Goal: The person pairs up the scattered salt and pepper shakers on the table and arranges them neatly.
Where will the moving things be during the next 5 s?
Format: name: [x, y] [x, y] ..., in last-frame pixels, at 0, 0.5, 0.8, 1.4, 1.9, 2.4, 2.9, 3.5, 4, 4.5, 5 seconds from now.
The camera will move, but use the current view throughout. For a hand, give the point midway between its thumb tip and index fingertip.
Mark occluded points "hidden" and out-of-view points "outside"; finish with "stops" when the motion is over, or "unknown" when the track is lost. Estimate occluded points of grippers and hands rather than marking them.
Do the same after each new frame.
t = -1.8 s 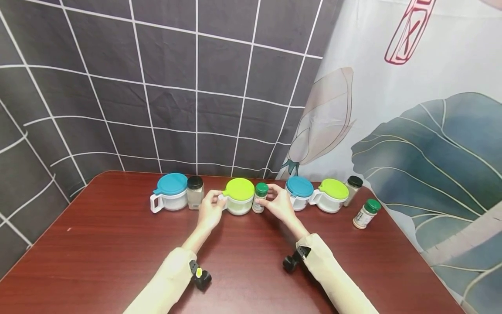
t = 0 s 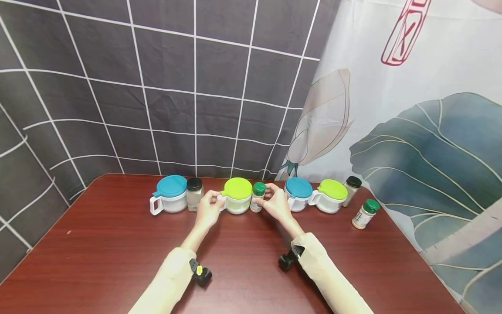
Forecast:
left hand: [225, 198] [225, 197] [225, 197] [224, 196] [222, 194] [224, 195] [226, 194] [236, 196] [246, 197] [254, 199] [265, 199]
right hand: [260, 194] [260, 194] [260, 194] [261, 194] [262, 195] [265, 193] [266, 194] [272, 196] [280, 198] [288, 201] [296, 198]

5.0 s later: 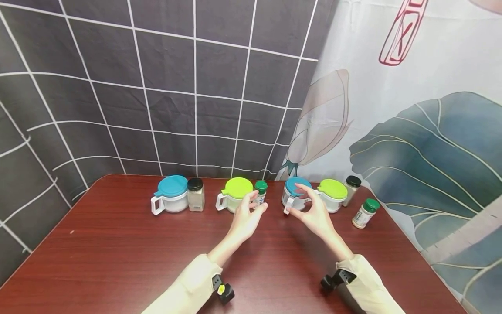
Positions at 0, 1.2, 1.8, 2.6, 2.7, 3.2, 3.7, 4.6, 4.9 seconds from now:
left hand: [265, 198] [281, 202] [283, 201] [289, 199] [290, 199] [297, 199] stops
right hand: [295, 197] [316, 196] [325, 193] [336, 193] [337, 193] [342, 191] [345, 190] [351, 186] [353, 185]

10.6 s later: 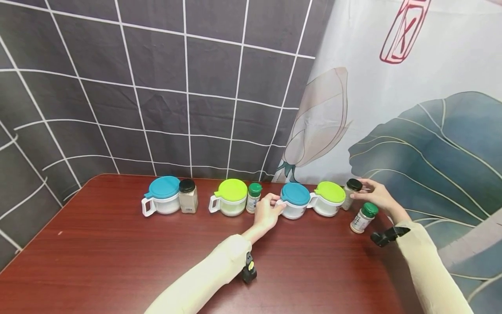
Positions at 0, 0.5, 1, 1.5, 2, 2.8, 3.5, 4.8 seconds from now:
glass shaker with black cap: [350, 193] [350, 194] [350, 194] [351, 194] [355, 191] [356, 189] [361, 187] [357, 183]
left hand: [286, 203] [285, 204] [284, 206] [283, 204] [281, 204] [276, 204] [275, 210] [263, 212]
right hand: [359, 188] [359, 189] [359, 191] [361, 192] [364, 187] [367, 185] [372, 183] [369, 180]

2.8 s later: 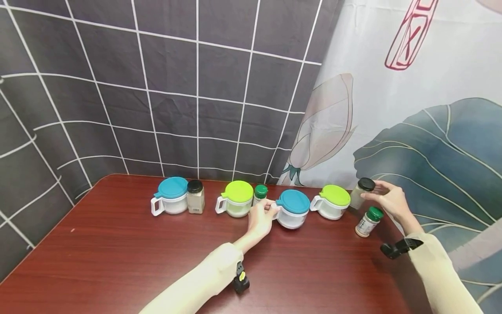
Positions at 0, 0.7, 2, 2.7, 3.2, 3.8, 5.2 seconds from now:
glass shaker with black cap: [361, 193] [366, 191] [362, 186] [350, 191] [344, 196] [333, 201] [301, 214]
left hand: [281, 206] [280, 211] [270, 213] [260, 214] [253, 216] [244, 219] [221, 224]
right hand: [371, 189] [377, 187] [373, 183] [361, 188] [354, 193] [343, 199] [310, 211]

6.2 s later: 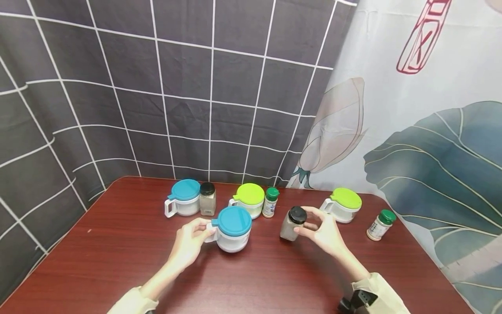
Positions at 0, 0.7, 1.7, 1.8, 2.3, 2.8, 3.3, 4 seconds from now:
glass shaker with black cap: [293, 223] [282, 227] [262, 223] [260, 223] [251, 222] [244, 219] [236, 218] [224, 220]
left hand: [217, 229] [200, 232] [183, 233] [182, 233] [179, 236] [177, 232] [172, 231] [167, 229]
right hand: [300, 220] [289, 223] [268, 219] [266, 219] [258, 218] [250, 216] [240, 214] [229, 214]

